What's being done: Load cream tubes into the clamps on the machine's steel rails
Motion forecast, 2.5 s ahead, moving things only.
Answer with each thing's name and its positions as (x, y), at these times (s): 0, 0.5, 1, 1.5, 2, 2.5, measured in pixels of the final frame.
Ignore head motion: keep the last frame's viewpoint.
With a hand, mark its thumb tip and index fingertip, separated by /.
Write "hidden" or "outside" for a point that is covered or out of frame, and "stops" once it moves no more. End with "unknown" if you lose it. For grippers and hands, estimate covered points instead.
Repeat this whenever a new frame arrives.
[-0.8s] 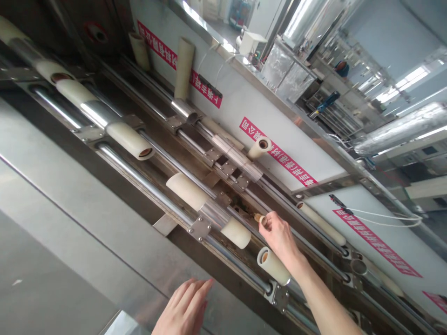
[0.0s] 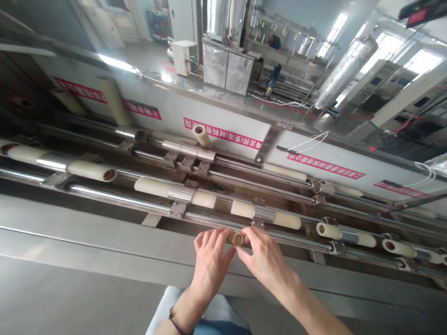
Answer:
small cream and brown bushing: (237, 240) (266, 258) (268, 262) (296, 273) (306, 279) (342, 282)
left hand: (231, 246)/(232, 233) (256, 253)/(258, 252) (259, 256)/(259, 256) (242, 256)/(243, 251) (223, 262)/(221, 255) (219, 264)/(218, 256)
right hand: (242, 247)/(242, 243) (271, 268)/(270, 255) (273, 272)/(271, 256) (294, 276)/(297, 271) (306, 284)/(308, 275) (336, 279)/(339, 278)

